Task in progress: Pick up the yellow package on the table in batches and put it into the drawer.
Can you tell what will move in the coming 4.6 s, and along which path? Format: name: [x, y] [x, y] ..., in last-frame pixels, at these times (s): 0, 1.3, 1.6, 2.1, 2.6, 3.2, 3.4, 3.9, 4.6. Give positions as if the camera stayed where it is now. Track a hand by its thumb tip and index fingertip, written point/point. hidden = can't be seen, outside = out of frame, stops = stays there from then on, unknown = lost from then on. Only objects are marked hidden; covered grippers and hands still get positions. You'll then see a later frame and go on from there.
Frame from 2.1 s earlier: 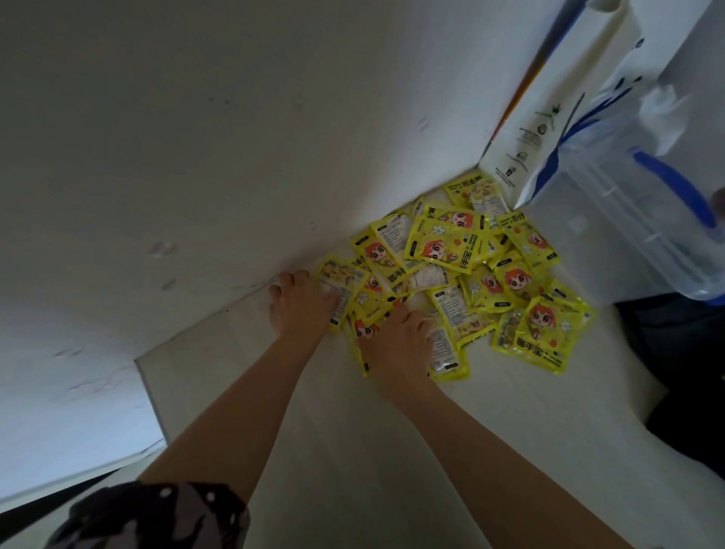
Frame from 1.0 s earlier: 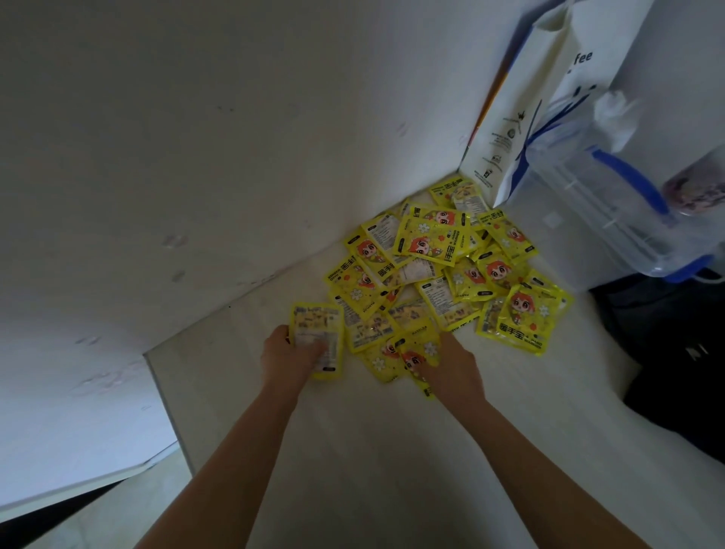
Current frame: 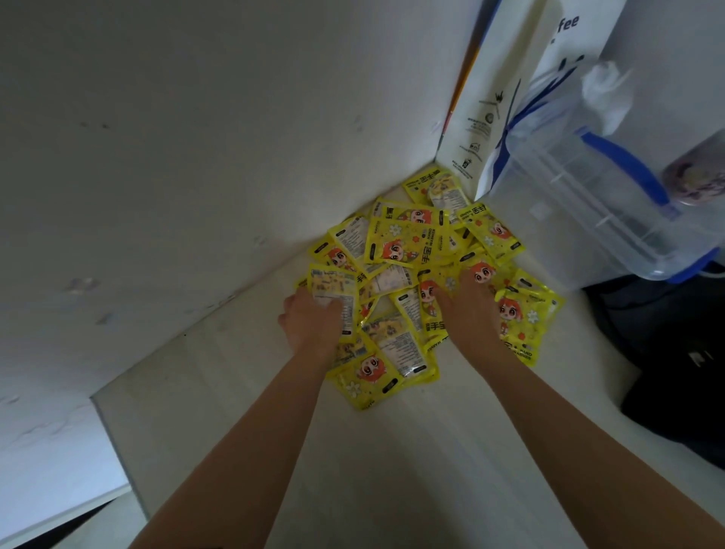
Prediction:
bunch of yellow packets: [333, 300] [345, 286] [343, 288] [306, 337] [316, 348] [309, 349] [299, 354] [308, 411] [356, 535]
bunch of yellow packets: [438, 299] [426, 312] [429, 314] [449, 330] [437, 337] [434, 336] [445, 339] [474, 418] outside
left hand: [334, 299]/[313, 297] [346, 282]/[324, 272] [349, 284]/[326, 274] [314, 337]/[279, 316] [322, 345]/[311, 336] [317, 342]/[302, 334] [308, 348]/[294, 341] [306, 409]/[301, 387] [362, 532]/[362, 506]
right hand: [437, 285]/[458, 287] [418, 308]/[434, 298] [423, 305]/[443, 304] [441, 324]/[464, 305] [432, 328]/[441, 329] [431, 328]/[444, 326] [444, 331]/[450, 325] [478, 405]/[481, 391] outside

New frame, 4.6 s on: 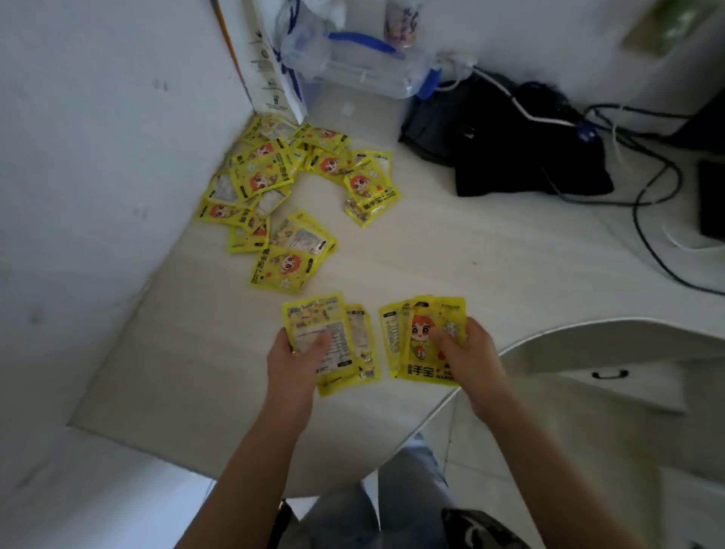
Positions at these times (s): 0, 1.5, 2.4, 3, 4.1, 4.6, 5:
bunch of yellow packets: [326, 342] outside outside outside outside stops
bunch of yellow packets: [428, 338] outside outside outside outside stops
left hand: [327, 336]/[320, 325] outside outside outside outside outside/[716, 445] [590, 447]/[575, 426]
right hand: [433, 327]/[434, 324] outside outside outside outside outside [657, 421]/[636, 398]

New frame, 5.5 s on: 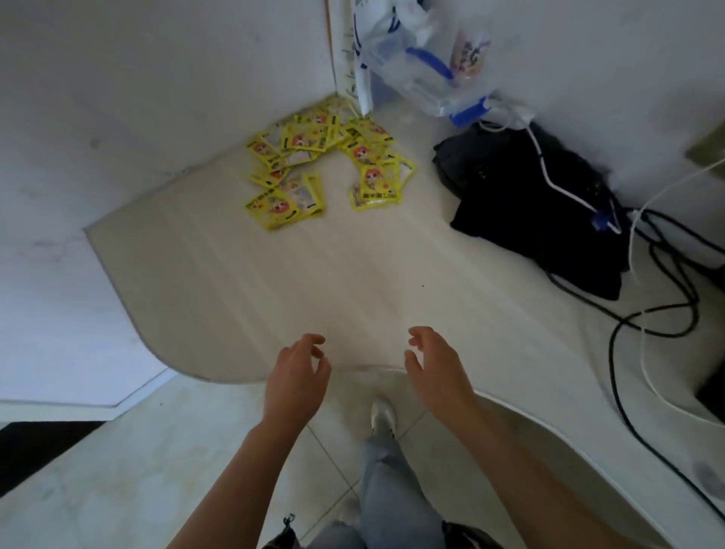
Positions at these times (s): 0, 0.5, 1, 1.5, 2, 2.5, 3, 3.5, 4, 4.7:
bunch of yellow packets: [285, 203] [285, 203] [285, 203] [283, 203] [273, 207] [293, 187] [299, 200] [301, 194] [297, 189] [309, 190]
bunch of yellow packets: [381, 182] [381, 182] [381, 182] [381, 188] [394, 194] [386, 183] [383, 206] [386, 202] [404, 175] [392, 170]
left hand: [323, 355]/[323, 338] [305, 276]/[301, 269] [273, 218]/[254, 222] [282, 205]/[242, 214] [271, 220]/[246, 218] [299, 192]/[284, 188] [298, 203]/[282, 206] [305, 200]/[293, 195] [305, 192]/[281, 185] [317, 191]/[302, 188]
right hand: [408, 348]/[409, 329] [391, 242]/[389, 231] [386, 192]/[390, 187] [369, 180]/[407, 176] [384, 191]/[407, 190] [378, 185]/[390, 177] [383, 207]/[380, 192] [386, 199]/[387, 184] [401, 176]/[408, 167] [386, 166]/[391, 164]

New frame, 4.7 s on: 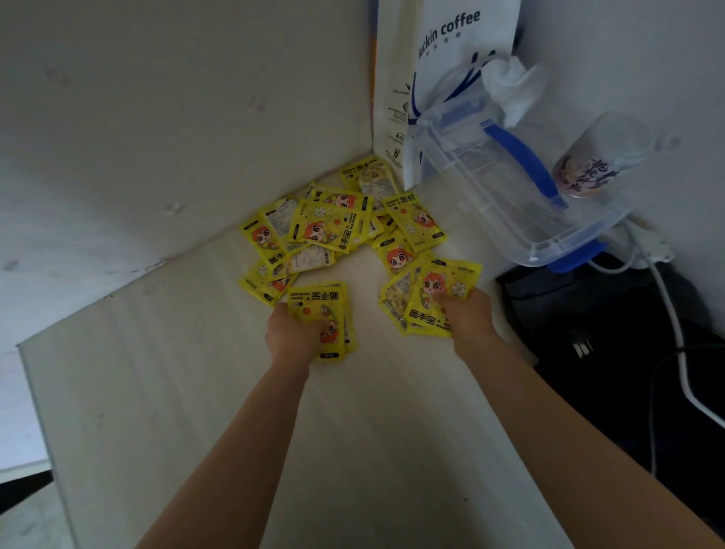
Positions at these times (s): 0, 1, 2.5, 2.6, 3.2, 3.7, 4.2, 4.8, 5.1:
bunch of yellow packets: [318, 321] [330, 467] outside outside outside outside outside outside outside
bunch of yellow packets: [437, 295] [476, 477] outside outside outside outside outside outside outside
left hand: [329, 321]/[309, 309] [342, 476]/[326, 453] outside outside outside outside outside outside outside
right hand: [430, 291]/[437, 284] [478, 475]/[484, 460] outside outside outside outside outside outside outside

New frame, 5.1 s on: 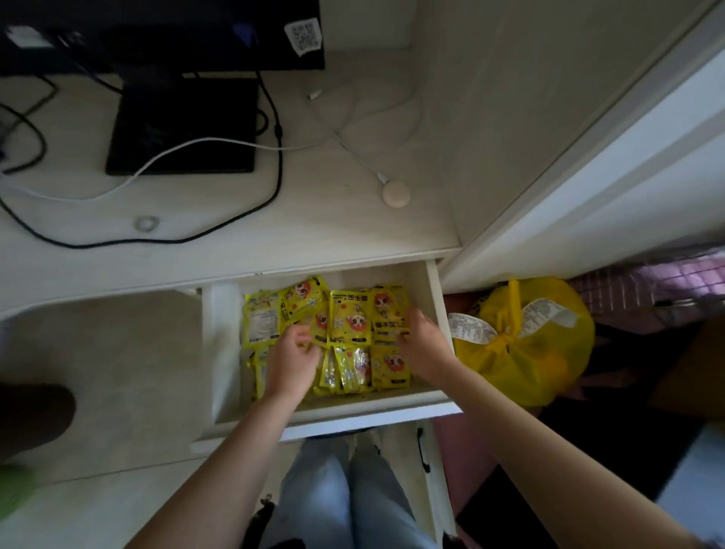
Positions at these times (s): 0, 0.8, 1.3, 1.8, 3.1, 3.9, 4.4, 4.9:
left hand: [315, 345]/[310, 330] [111, 537]/[104, 512] outside outside outside outside outside outside
right hand: [399, 336]/[405, 313] [198, 466]/[190, 438] outside outside outside outside outside outside

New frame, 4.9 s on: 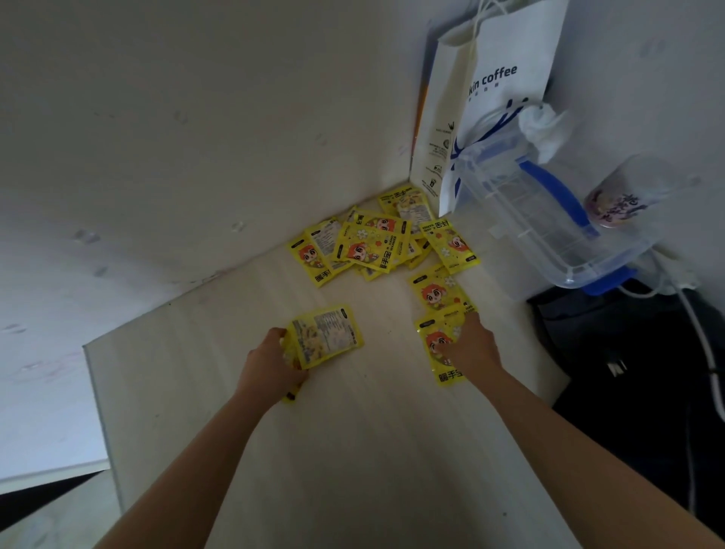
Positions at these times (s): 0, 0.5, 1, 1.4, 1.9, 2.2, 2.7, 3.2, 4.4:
bunch of yellow packets: [319, 341] [330, 336] [347, 339] [348, 341] [349, 335] [352, 271] [377, 248] [369, 273] [332, 403]
bunch of yellow packets: [445, 342] [449, 313] [444, 299] [439, 305] [438, 323] [453, 271] [439, 244] [438, 278] [451, 376]
left hand: [305, 372]/[286, 334] [316, 342]/[298, 332] [348, 353]/[333, 311] [350, 354]/[337, 311] [352, 351]/[338, 317] [353, 290]/[339, 271] [371, 262]/[367, 227] [365, 283]/[359, 256] [347, 401]/[339, 390]
right hand: [434, 343]/[460, 326] [438, 311]/[461, 302] [438, 301]/[464, 281] [433, 309]/[456, 283] [428, 321]/[444, 309] [444, 266]/[456, 259] [434, 243]/[445, 239] [430, 274]/[448, 269] [444, 369]/[456, 357]

